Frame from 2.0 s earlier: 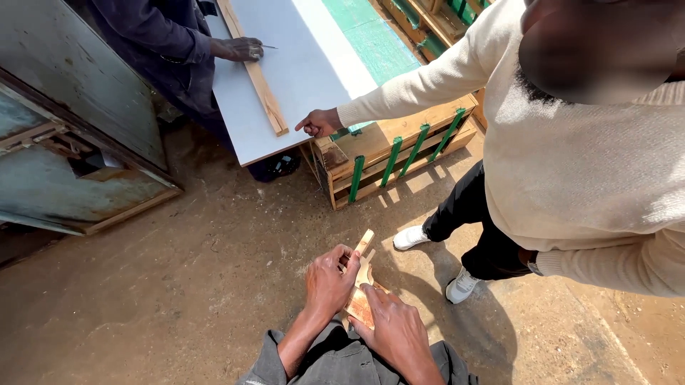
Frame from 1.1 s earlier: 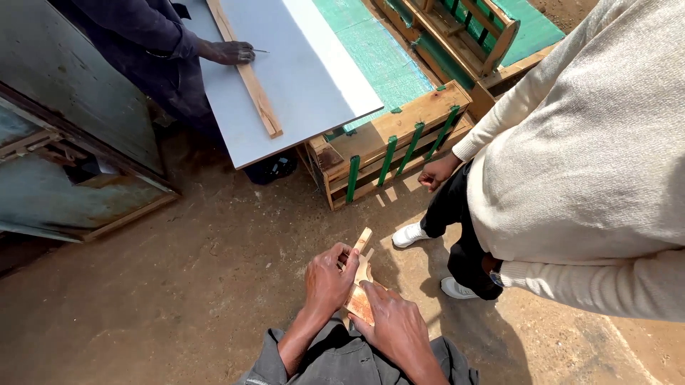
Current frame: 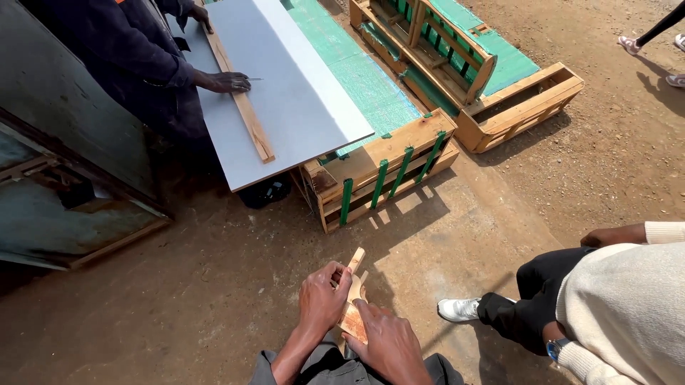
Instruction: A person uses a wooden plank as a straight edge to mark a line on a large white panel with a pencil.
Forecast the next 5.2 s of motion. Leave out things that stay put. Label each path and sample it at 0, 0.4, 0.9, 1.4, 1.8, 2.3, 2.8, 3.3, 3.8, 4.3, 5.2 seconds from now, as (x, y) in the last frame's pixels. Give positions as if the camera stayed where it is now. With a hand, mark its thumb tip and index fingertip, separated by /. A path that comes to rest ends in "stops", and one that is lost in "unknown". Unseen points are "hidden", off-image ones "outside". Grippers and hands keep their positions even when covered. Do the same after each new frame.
long wooden plank: (229, 76) (231, 78) (232, 77) (216, 83) (210, 80) (202, 85) (207, 88) (220, 100) (196, 90) (195, 82) (198, 82)
large white panel: (268, 83) (268, 83) (268, 83) (268, 83) (268, 83) (255, 90) (270, 84) (266, 64) (264, 54) (263, 33) (262, 30)
thin pencil: (254, 79) (257, 58) (248, 76) (234, 84) (230, 86) (220, 89) (234, 100) (251, 103) hidden hidden hidden

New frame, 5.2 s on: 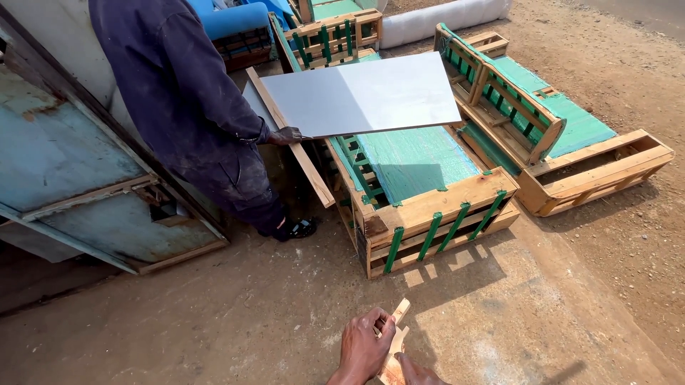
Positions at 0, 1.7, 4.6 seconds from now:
hand saw with wooden handle: (395, 345) (407, 329) (317, 257)
long wooden plank: (287, 132) (270, 102) (208, 80)
large white panel: (356, 98) (325, 139) (263, 116)
left hand: (391, 319)/(388, 329) (404, 330)/(398, 335) (303, 235)/(306, 237)
right hand: (382, 384)/(395, 352) (425, 318)/(427, 314) (329, 284)/(340, 261)

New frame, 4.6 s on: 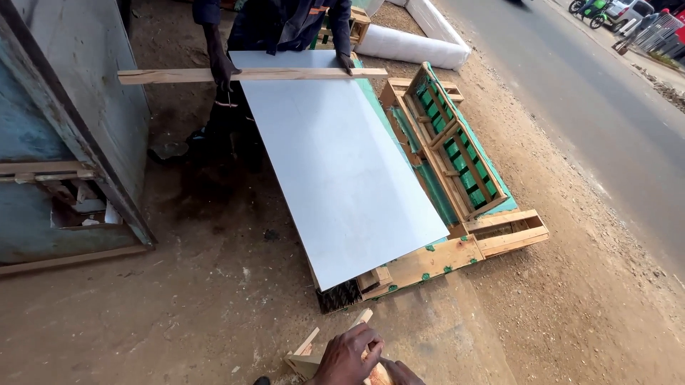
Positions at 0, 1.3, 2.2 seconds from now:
hand saw with wooden handle: (371, 358) (406, 345) (391, 319)
long wooden plank: (255, 75) (368, 116) (310, 90)
large white panel: (326, 155) (390, 175) (358, 149)
thin pencil: hidden (329, 127) (317, 98)
left hand: (379, 344)/(379, 346) (411, 321)/(410, 327) (400, 302)/(392, 311)
right hand: outside/(377, 350) (391, 364)/(401, 338) (398, 316)/(398, 311)

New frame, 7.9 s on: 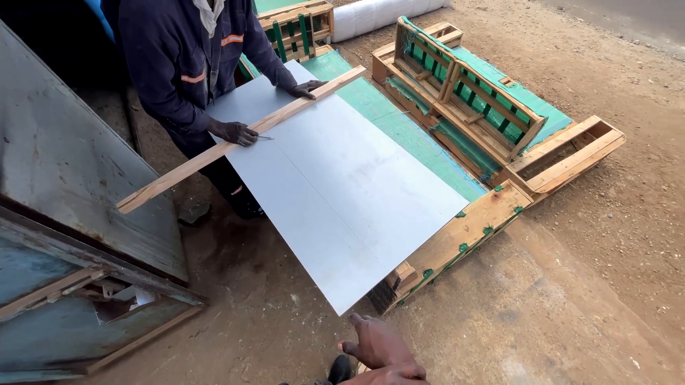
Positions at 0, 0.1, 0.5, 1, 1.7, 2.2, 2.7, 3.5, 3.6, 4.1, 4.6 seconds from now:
thin pencil: (264, 137) (265, 136) (275, 136) (268, 135) (261, 138) (260, 139) (260, 139) (260, 133) (262, 132) (277, 122) (321, 95)

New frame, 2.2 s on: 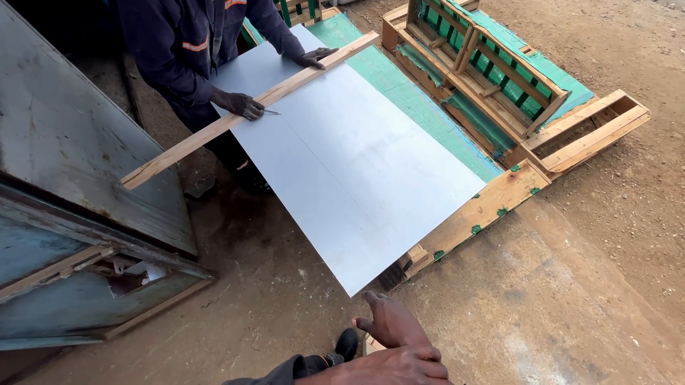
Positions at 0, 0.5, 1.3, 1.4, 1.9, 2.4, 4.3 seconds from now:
thin pencil: (271, 112) (271, 113) (270, 105) (273, 104) (289, 93) (338, 63) hidden
left hand: (373, 314)/(432, 350) (357, 334)/outside outside outside/(445, 378) (362, 333)/(432, 368) (355, 329)/(425, 375) (417, 379)/(444, 368)

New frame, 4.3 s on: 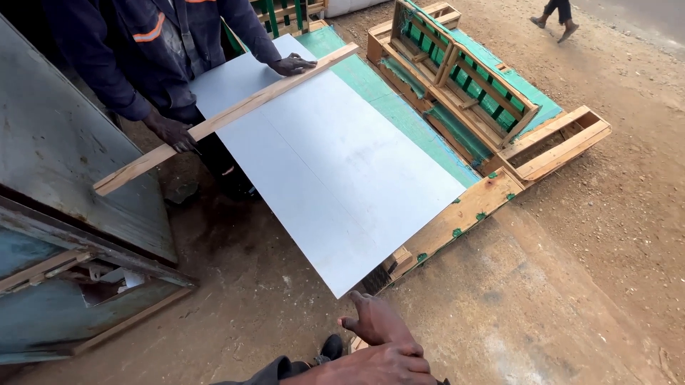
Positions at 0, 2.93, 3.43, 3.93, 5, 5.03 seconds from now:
hand saw with wooden handle: (359, 345) hidden hidden hidden (365, 370) (365, 370)
long wooden plank: (233, 113) (126, 137) (67, 92) (79, 107) hidden hidden
large white panel: (317, 152) hidden hidden hidden (330, 194) (330, 194)

